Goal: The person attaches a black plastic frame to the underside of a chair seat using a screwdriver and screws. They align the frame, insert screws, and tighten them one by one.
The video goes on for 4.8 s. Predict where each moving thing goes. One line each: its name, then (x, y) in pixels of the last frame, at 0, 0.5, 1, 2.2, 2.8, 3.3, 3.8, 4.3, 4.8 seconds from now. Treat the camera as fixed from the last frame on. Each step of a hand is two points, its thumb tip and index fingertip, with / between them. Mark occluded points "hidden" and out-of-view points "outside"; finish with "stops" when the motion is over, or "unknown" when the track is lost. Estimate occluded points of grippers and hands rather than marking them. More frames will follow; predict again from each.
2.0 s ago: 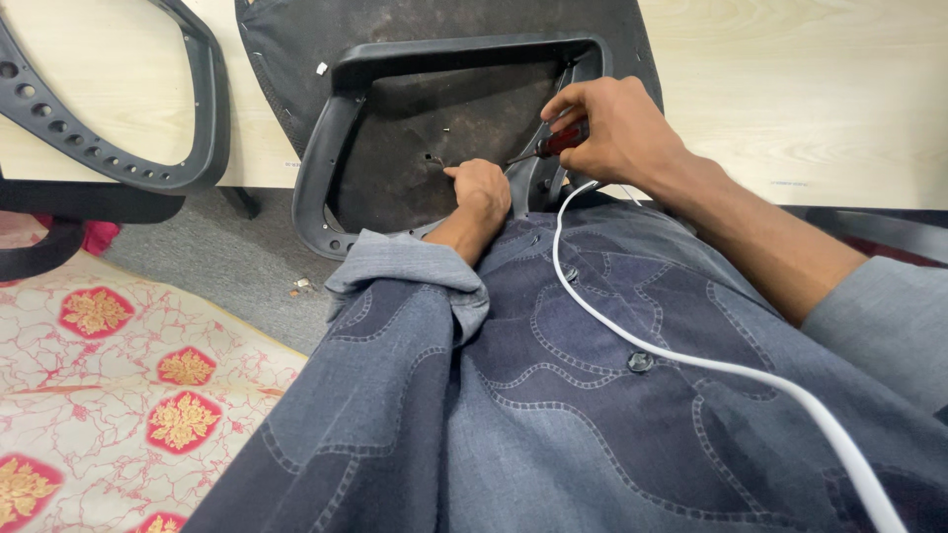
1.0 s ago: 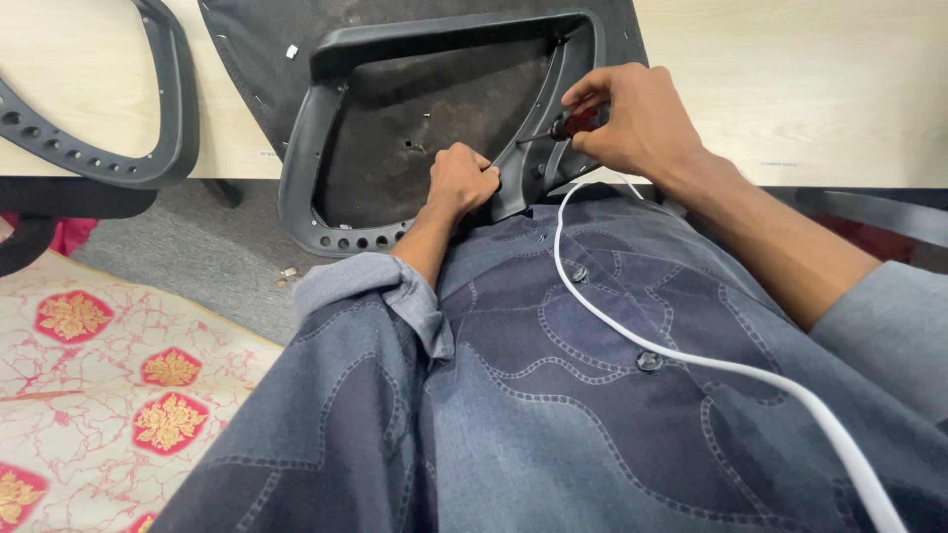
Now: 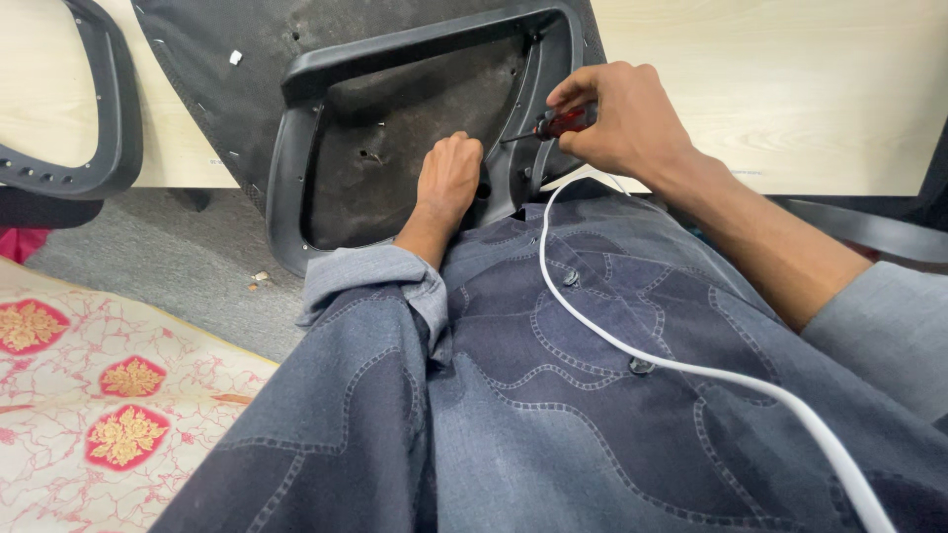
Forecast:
black plastic armrest frame: (430, 129) (430, 129) (430, 129) (408, 125) (382, 113) (379, 79) (389, 81) (389, 85) (393, 87)
red and black screwdriver: (552, 124) (550, 126) (544, 128) (569, 136) (571, 157) (572, 155) (572, 155) (573, 163) (569, 166)
left hand: (468, 153)/(468, 165) (415, 147)/(421, 140) (463, 169)/(450, 165) (409, 219)/(421, 197) (359, 201)/(379, 180) (365, 157)/(368, 152) (460, 215)/(464, 166) (448, 207)/(465, 184) (443, 207)/(459, 188)
right hand: (568, 138)/(556, 103) (565, 137)/(550, 104) (559, 141)/(545, 106) (572, 149)/(573, 125) (577, 165)/(581, 142) (575, 163)/(578, 144) (572, 159)/(579, 143) (579, 167)/(584, 152) (575, 171)/(578, 155)

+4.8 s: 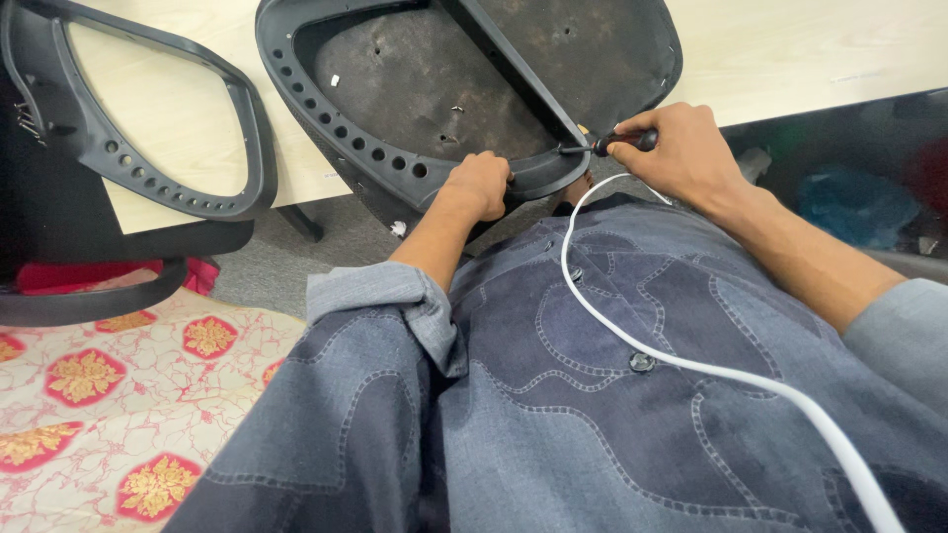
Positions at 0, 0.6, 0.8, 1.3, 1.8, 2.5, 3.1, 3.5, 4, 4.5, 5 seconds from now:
black plastic armrest frame: (418, 101) (418, 97) (419, 95) (420, 92) (421, 93) (426, 93) (438, 96) (435, 100) (425, 92) (417, 87) (414, 92)
red and black screwdriver: (610, 144) (600, 144) (602, 139) (598, 147) (608, 137) (613, 136) (618, 134) (612, 138) (597, 139) (577, 132) (579, 133)
left hand: (493, 200)/(509, 178) (492, 204)/(507, 180) (496, 201)/(510, 179) (497, 202)/(509, 177) (497, 208)/(508, 178) (486, 206)/(508, 171) (499, 213)/(514, 179) (503, 217)/(508, 182) (498, 213)/(500, 176) (547, 139)/(543, 164) (559, 129)/(569, 150)
right hand: (615, 149)/(620, 130) (622, 160)/(591, 141) (611, 152)/(612, 129) (622, 170)/(591, 147) (616, 146)/(610, 124) (625, 149)/(602, 126) (621, 143)/(622, 123) (628, 161)/(605, 129) (597, 128)/(612, 118) (601, 143)/(568, 126) (563, 149)/(566, 122)

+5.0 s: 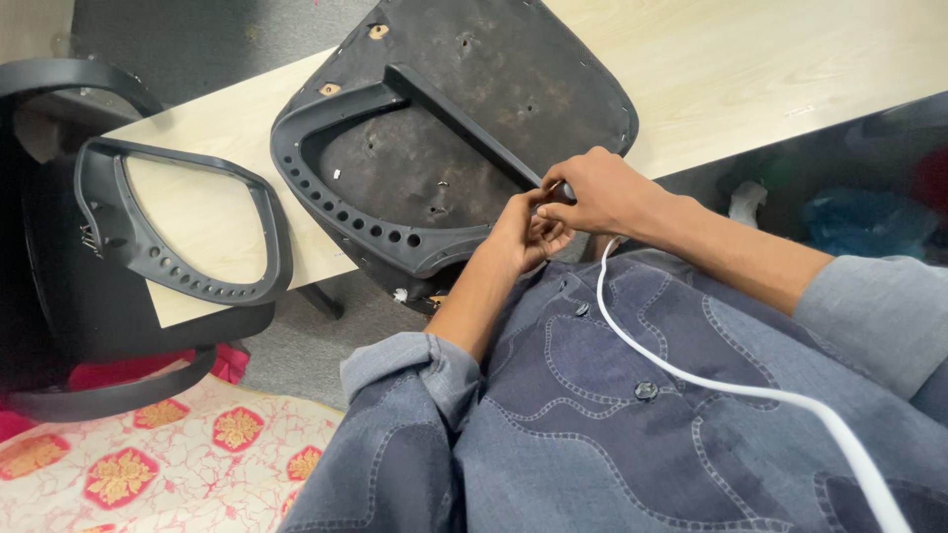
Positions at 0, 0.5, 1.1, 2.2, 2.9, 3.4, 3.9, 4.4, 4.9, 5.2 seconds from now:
right hand: (546, 210)/(547, 185) (575, 208)/(549, 192) (574, 207)/(550, 191) (565, 196)/(562, 178) (574, 207)/(565, 189) (556, 212)/(564, 185) (569, 212)/(555, 188) stops

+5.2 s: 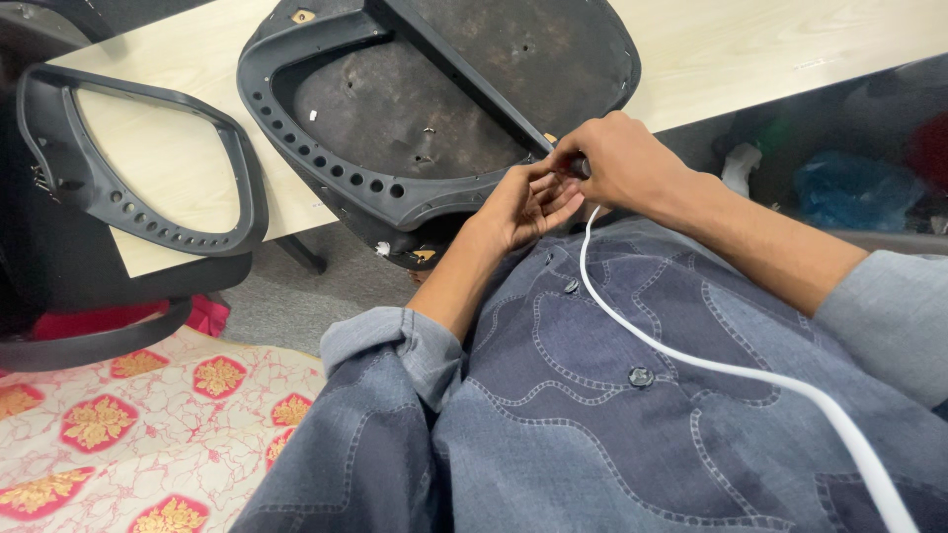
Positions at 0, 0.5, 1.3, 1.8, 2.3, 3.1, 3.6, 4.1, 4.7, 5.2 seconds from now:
small metal screw: hidden hidden hidden hidden hidden hidden hidden hidden (534, 172) (513, 178)
left hand: (553, 157)/(570, 174) (556, 157)/(575, 179) (552, 156)/(575, 170) (556, 180)/(576, 181) (539, 218)/(508, 181) (513, 228)/(506, 178) (506, 235)/(505, 179) (506, 232)/(508, 175) (550, 212)/(515, 162) (529, 180)/(529, 170)
right hand: (574, 178)/(554, 158) (576, 181)/(557, 161) (570, 179)/(550, 158) (579, 169)/(558, 145) (549, 163)/(571, 146) (580, 149)/(583, 148) (571, 163)/(582, 142) (589, 169)/(566, 144) (605, 167)/(570, 147) (591, 175)/(561, 149)

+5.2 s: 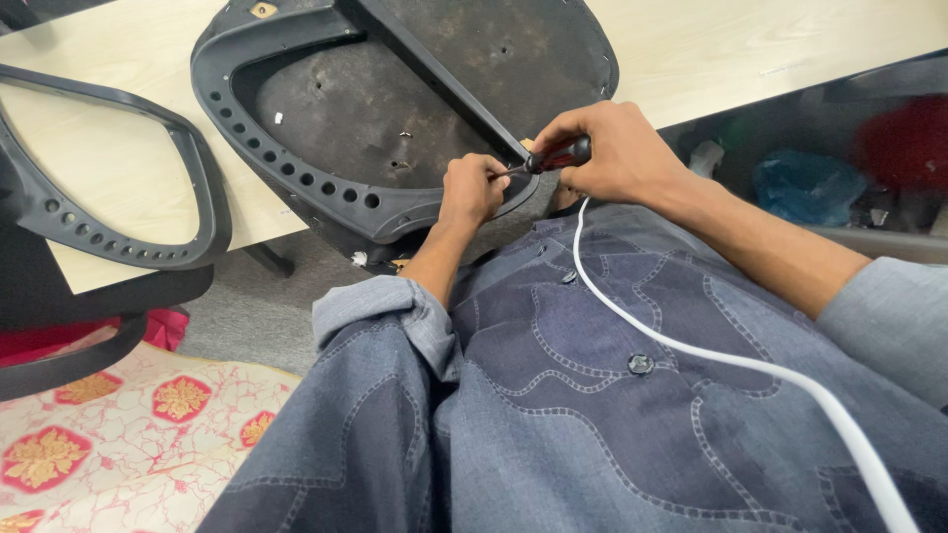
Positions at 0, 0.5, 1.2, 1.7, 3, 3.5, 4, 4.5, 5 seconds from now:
black plastic armrest frame: (360, 121) (360, 121) (360, 121) (373, 130) (435, 115) (447, 103) (444, 102) (421, 94) (424, 91)
small metal screw: (490, 178) (439, 163) (406, 140) (401, 132) stops
left hand: (506, 179)/(506, 170) (446, 161)/(437, 161) (413, 148)/(403, 138) (433, 228)/(415, 196) (493, 206)/(438, 189) (451, 220)/(428, 184) (426, 229)/(383, 214) (515, 185)/(477, 199) (509, 191)/(486, 172)
right hand: (571, 173)/(541, 148) (564, 170)/(538, 148) (573, 171)/(546, 148) (568, 172)/(537, 148) (562, 165)/(537, 144) (564, 168)/(541, 149) (568, 167)/(546, 146) (567, 162)/(552, 140) (552, 155)/(547, 129)

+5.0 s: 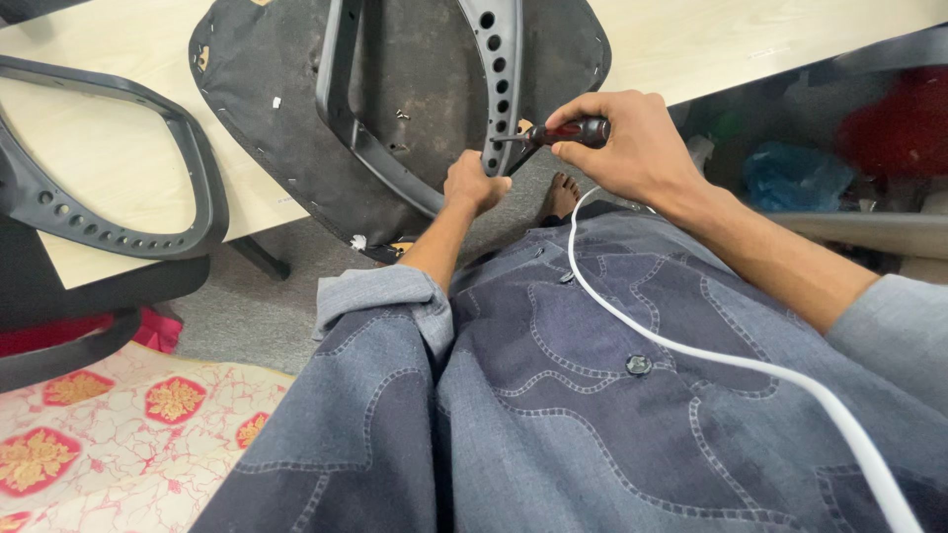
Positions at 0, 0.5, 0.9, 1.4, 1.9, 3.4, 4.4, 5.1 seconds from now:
black plastic armrest frame: (422, 81) (418, 78) (425, 78) (431, 80) (428, 81) (426, 62) (434, 52) (436, 52)
red and black screwdriver: (560, 133) (536, 145) (520, 143) (545, 145) (528, 151) (480, 168) (488, 154) (500, 145)
left hand: (507, 184)/(484, 165) (473, 219)/(454, 188) (484, 221)/(465, 191) (508, 218)/(482, 186) (498, 218)/(476, 184) (505, 207)/(496, 188) (507, 176)/(490, 175) (509, 177)/(499, 158)
right hand: (555, 147)/(550, 120) (524, 160)/(525, 135) (501, 154)/(503, 133) (529, 154)/(532, 133) (512, 168)/(512, 145) (482, 187)/(474, 169) (493, 177)/(486, 161) (501, 172)/(506, 146)

